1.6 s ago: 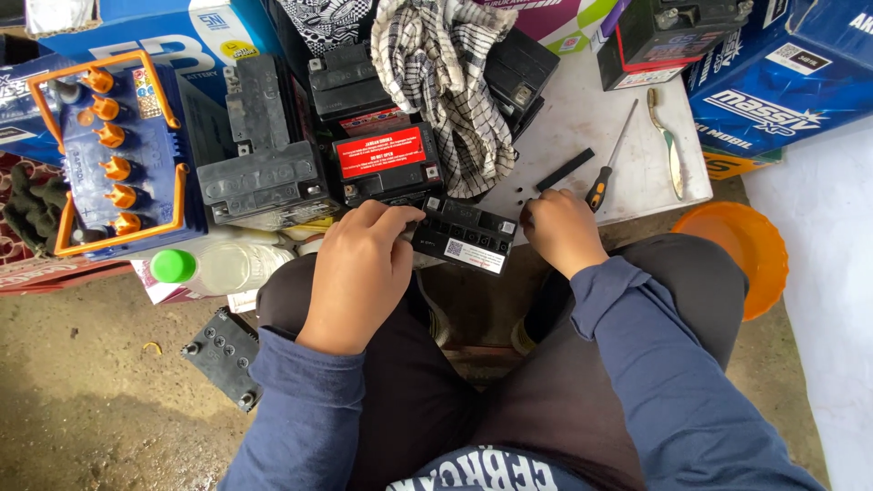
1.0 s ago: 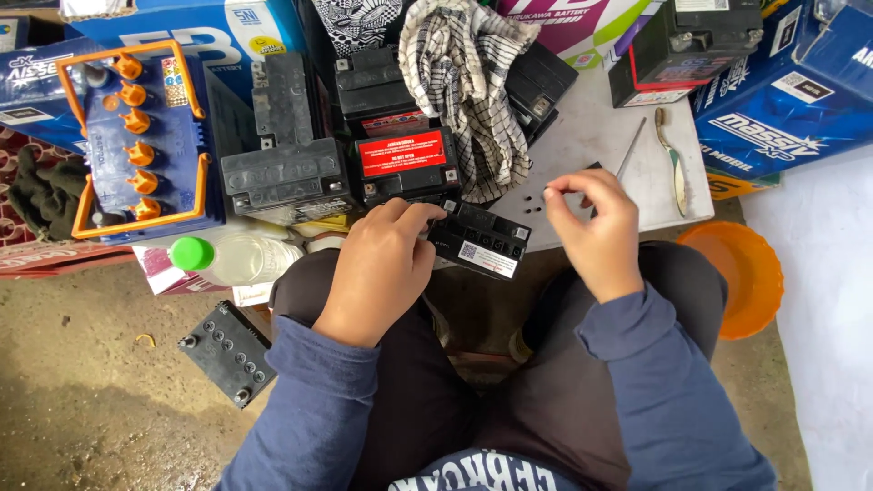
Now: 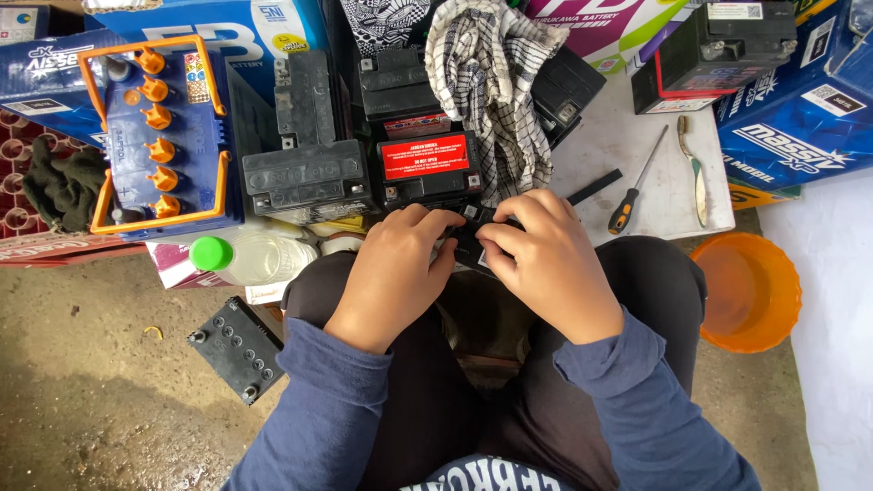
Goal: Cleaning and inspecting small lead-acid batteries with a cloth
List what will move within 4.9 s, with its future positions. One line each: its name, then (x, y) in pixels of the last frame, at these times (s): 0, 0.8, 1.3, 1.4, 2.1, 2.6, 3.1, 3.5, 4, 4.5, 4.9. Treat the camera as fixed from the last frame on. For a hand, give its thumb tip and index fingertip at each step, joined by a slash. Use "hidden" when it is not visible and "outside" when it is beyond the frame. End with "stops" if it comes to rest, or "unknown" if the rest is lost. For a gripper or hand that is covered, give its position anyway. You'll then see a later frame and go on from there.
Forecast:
left hand: (449, 245)/(458, 222) (451, 246)/(461, 224) (452, 246)/(461, 225) (453, 243)/(463, 224) (452, 239)/(460, 225) (449, 239)/(458, 224) (447, 240)/(457, 225) (442, 242)/(461, 228) (450, 249)/(473, 239) (433, 246)/(464, 226) (436, 252)/(464, 244)
right hand: (491, 235)/(485, 235) (508, 244)/(484, 239) (512, 246)/(489, 236) (512, 245)/(488, 235) (489, 238)/(487, 234) (488, 235)/(487, 235) (503, 244)/(484, 238) (543, 233)/(503, 212) (576, 225)/(573, 214) (550, 222)/(547, 213) (551, 220)/(549, 209)

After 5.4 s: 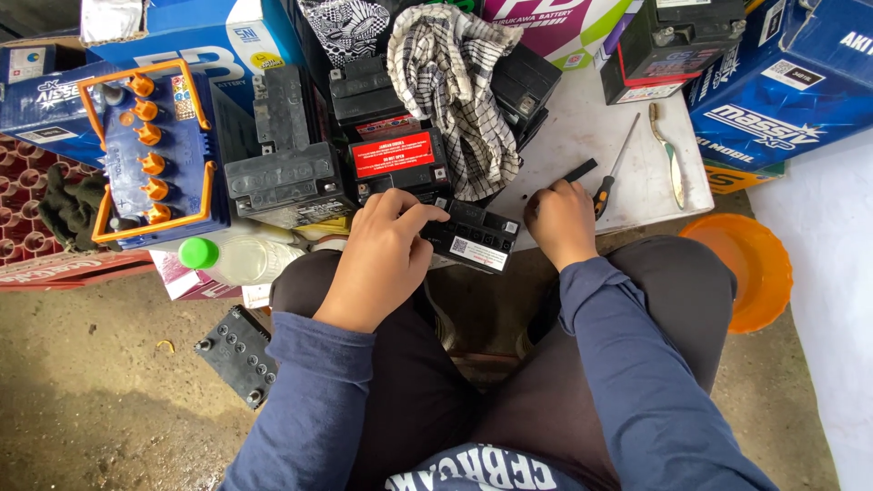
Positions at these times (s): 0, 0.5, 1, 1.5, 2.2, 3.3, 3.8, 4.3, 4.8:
small black rubber cap: hidden (524, 190) (465, 226) hidden hidden hidden hidden hidden hidden
left hand: (415, 241)/(444, 220) (416, 243)/(443, 223) (419, 246)/(444, 224) (421, 247)/(444, 226) (425, 250)/(449, 236) (427, 246)/(454, 224) (433, 250)/(456, 241) stops
right hand: (536, 212)/(539, 207) (529, 193)/(530, 188) (475, 227)/(472, 226) (474, 232)/(472, 232) (492, 233)/(472, 233) (500, 243)/(461, 235) (501, 246)/(467, 232) (500, 247)/(467, 232) (488, 245)/(467, 232)

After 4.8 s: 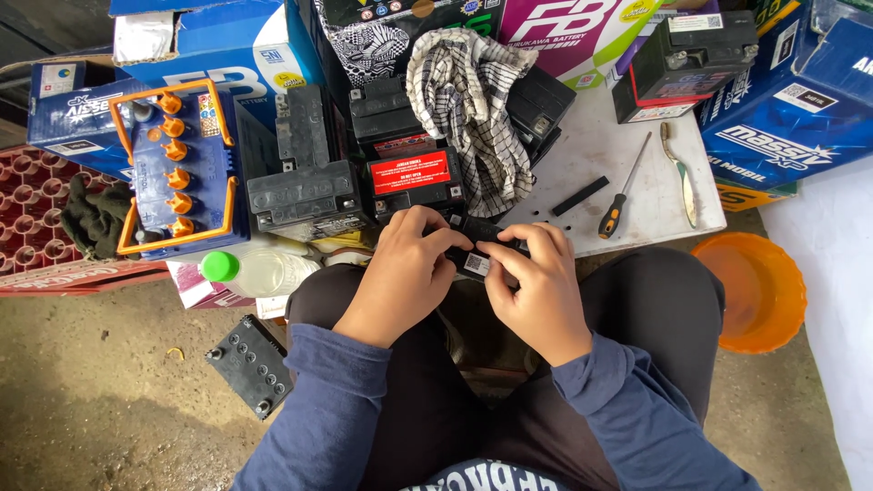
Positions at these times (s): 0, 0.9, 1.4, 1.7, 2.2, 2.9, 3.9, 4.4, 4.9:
right hand: (499, 260)/(479, 247) (483, 247)/(482, 246) (506, 259)/(476, 248) (508, 259)/(478, 251) (507, 262)/(474, 246) (509, 260)/(478, 243) (481, 244)/(481, 240) (481, 241)/(480, 243) (491, 244)/(477, 244)

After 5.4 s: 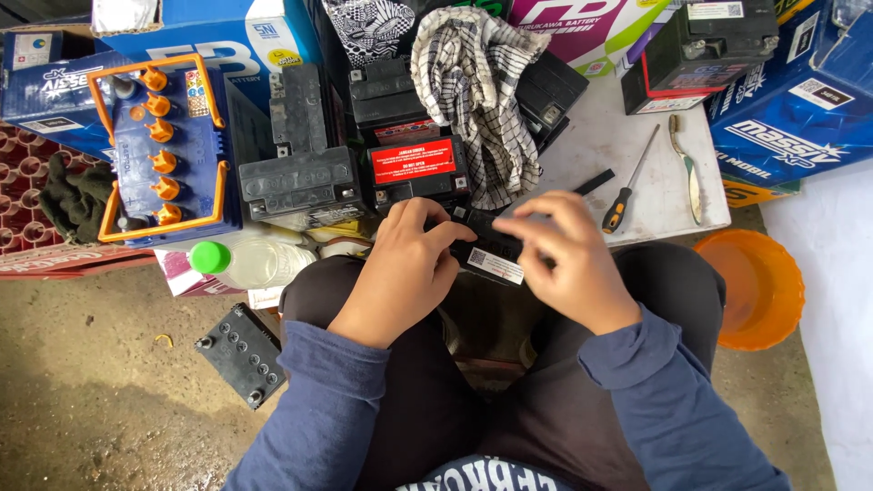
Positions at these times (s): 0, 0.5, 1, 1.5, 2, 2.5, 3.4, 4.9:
right hand: (532, 237)/(495, 222) (564, 215)/(563, 200) (551, 216)/(552, 209) (555, 216)/(560, 204) (556, 211)/(562, 209) (554, 216)/(550, 205) (506, 250)/(505, 257) (526, 256)/(497, 246)

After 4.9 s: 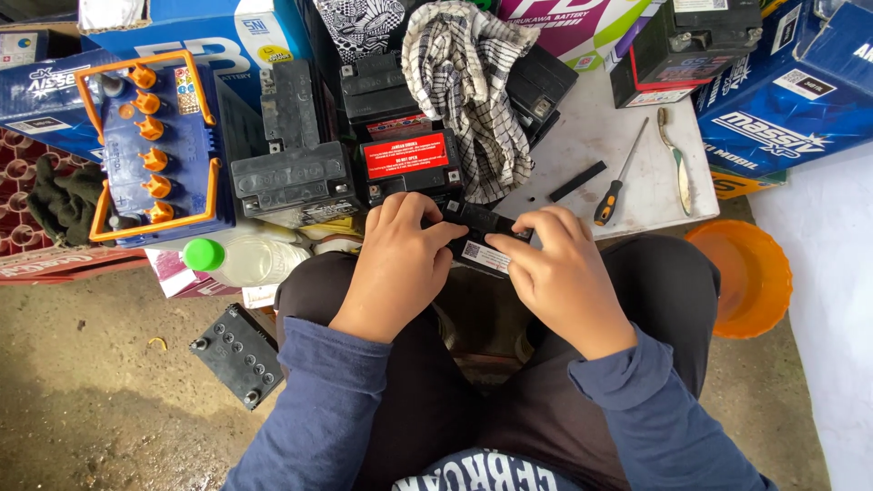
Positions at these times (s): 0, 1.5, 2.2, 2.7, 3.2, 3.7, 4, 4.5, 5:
right hand: (522, 249)/(492, 239) (570, 218)/(565, 205) (516, 249)/(510, 226) (511, 248)/(501, 239) (515, 245)/(494, 237) (509, 243)/(493, 232) (513, 247)/(500, 232) (513, 244)/(485, 233) (519, 254)/(514, 238)

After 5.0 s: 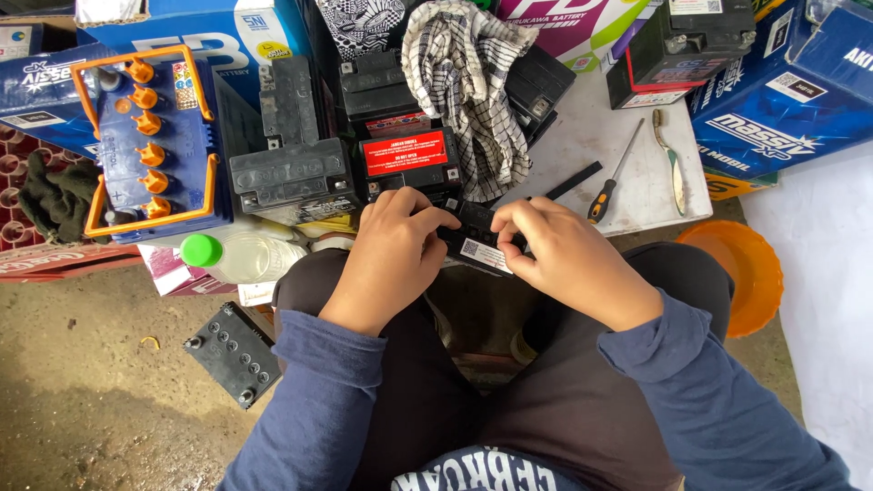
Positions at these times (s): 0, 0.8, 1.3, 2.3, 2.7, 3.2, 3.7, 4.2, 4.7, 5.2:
small black rubber cap: hidden hidden hidden hidden hidden (550, 187) (525, 241) (519, 246) stops
left hand: (431, 242)/(452, 231) (432, 241)/(451, 231) (433, 242)/(452, 232) (416, 233)/(436, 226) (417, 233)/(441, 225) (417, 233)/(440, 223) (421, 236)/(440, 226) stops
right hand: (512, 248)/(507, 231) (506, 241)/(507, 214) (530, 246)/(506, 243) (536, 206)/(532, 196) (532, 201)/(535, 195) (554, 194)/(552, 190) (538, 247)/(525, 238) (533, 252)/(522, 243) (529, 255)/(522, 245) (520, 255)/(516, 246)

